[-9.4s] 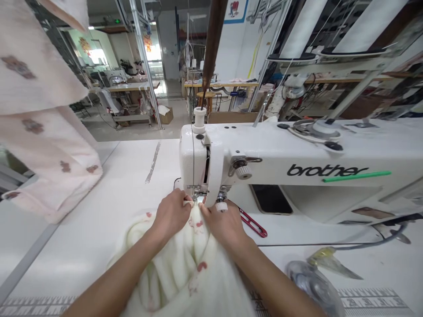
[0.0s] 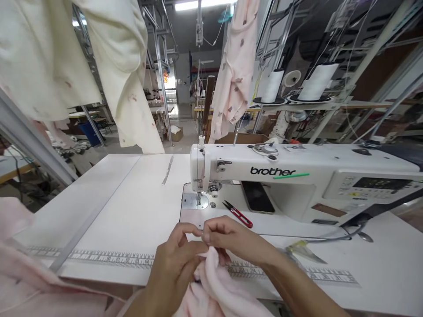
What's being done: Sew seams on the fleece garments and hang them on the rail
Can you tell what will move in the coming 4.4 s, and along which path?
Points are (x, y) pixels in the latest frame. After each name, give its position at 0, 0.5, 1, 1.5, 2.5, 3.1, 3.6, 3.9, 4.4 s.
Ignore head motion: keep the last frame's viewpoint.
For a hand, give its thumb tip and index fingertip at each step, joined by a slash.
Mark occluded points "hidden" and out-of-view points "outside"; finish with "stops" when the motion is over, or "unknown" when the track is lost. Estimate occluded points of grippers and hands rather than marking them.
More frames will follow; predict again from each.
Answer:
pink fleece garment: (211, 295) (197, 283) (198, 264) (199, 251) (202, 247) (200, 251) (202, 253) (200, 248) (200, 245)
left hand: (194, 251)/(209, 255) (188, 233)/(192, 223) (200, 215)/(197, 218) (195, 202)/(198, 204) (194, 197)/(197, 200) (195, 196)/(198, 198) (194, 195)/(199, 195) (194, 195)/(198, 197) (194, 195)/(195, 199)
right hand: (200, 242)/(207, 250) (204, 249)/(200, 247) (203, 216)/(203, 220) (207, 203)/(206, 207) (207, 200)/(209, 207) (208, 199)/(208, 204) (207, 199)/(209, 204) (211, 198)/(210, 203) (212, 198)/(209, 203)

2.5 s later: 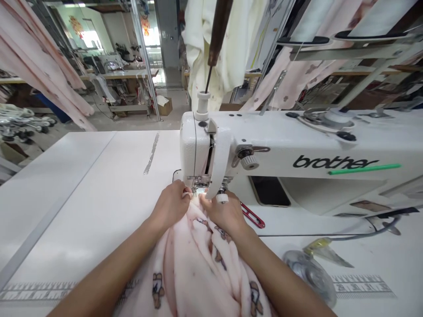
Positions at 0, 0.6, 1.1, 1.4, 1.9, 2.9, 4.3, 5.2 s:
pink fleece garment: (198, 264) (196, 268) (198, 268) (196, 263) (196, 260) (194, 255) outside (177, 303)
left hand: (186, 193)/(190, 196) (187, 191)/(191, 193) (186, 189)/(192, 188) (186, 190)/(191, 191) (185, 189)/(187, 195) (184, 194)/(190, 196) (148, 255)/(152, 250) (172, 222)/(175, 228)
right hand: (204, 195)/(206, 203) (205, 193)/(204, 199) (203, 192)/(205, 197) (209, 192)/(206, 197) (210, 192)/(206, 197) (205, 193)/(203, 196) (170, 226)/(167, 226) (174, 206)/(179, 214)

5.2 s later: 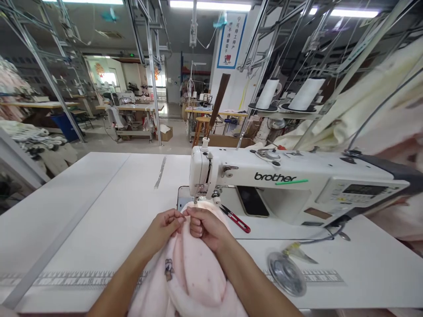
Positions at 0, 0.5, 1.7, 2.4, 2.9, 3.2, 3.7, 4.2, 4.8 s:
pink fleece garment: (188, 273) (190, 274) (193, 282) (194, 282) (195, 279) (194, 281) (209, 284) (215, 280) (229, 285)
red thread snips: (236, 219) (236, 219) (236, 219) (236, 219) (236, 219) (236, 219) (236, 219) (236, 217) (249, 221)
left hand: (184, 216)/(185, 224) (197, 194)/(197, 197) (195, 198)/(198, 199) (201, 201)/(202, 205) (193, 201)/(192, 204) (193, 201)/(191, 203) (207, 212)/(217, 211) (217, 217)/(221, 223) (230, 221)/(233, 229)
right hand: (186, 206)/(188, 212) (190, 211)/(191, 216) (187, 207)/(191, 215) (203, 200)/(202, 206) (205, 197)/(200, 199) (205, 192)/(201, 194) (216, 212)/(218, 223) (242, 221)/(241, 233) (253, 221)/(251, 224)

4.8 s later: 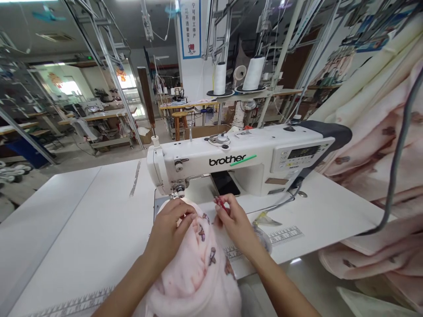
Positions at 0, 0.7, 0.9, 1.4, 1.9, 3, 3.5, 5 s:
pink fleece garment: (192, 273) (188, 276) (188, 270) (173, 251) (168, 240) (168, 237) (168, 236) (177, 245)
red thread snips: (222, 205) (215, 240) (218, 222) (225, 204) stops
left hand: (192, 213)/(196, 219) (198, 212)/(201, 221) (192, 214)/(196, 225) (166, 225)/(169, 231) (165, 202)/(169, 204) (165, 203)/(171, 207) (164, 203)/(170, 206) (166, 199)/(169, 204)
right hand: (218, 205)/(218, 208) (215, 219)/(206, 239) (210, 212)/(211, 227) (173, 218)/(173, 225) (172, 215)/(170, 218) (171, 215)/(171, 216) (171, 214)/(170, 216) (174, 197)/(175, 201)

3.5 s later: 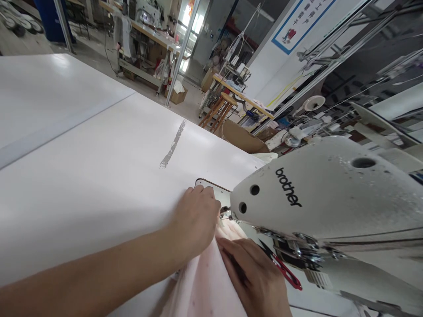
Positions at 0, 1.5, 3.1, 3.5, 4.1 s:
pink fleece garment: (205, 286) (217, 315) outside (215, 314) outside
left hand: (208, 212)/(214, 222) (219, 211)/(218, 221) (223, 212)/(218, 220) (222, 207)/(218, 213) (218, 225)/(214, 229)
right hand: (226, 251)/(216, 246) (231, 217)/(222, 217) (225, 222)/(221, 214) (248, 221)/(242, 215) (245, 239)/(244, 243)

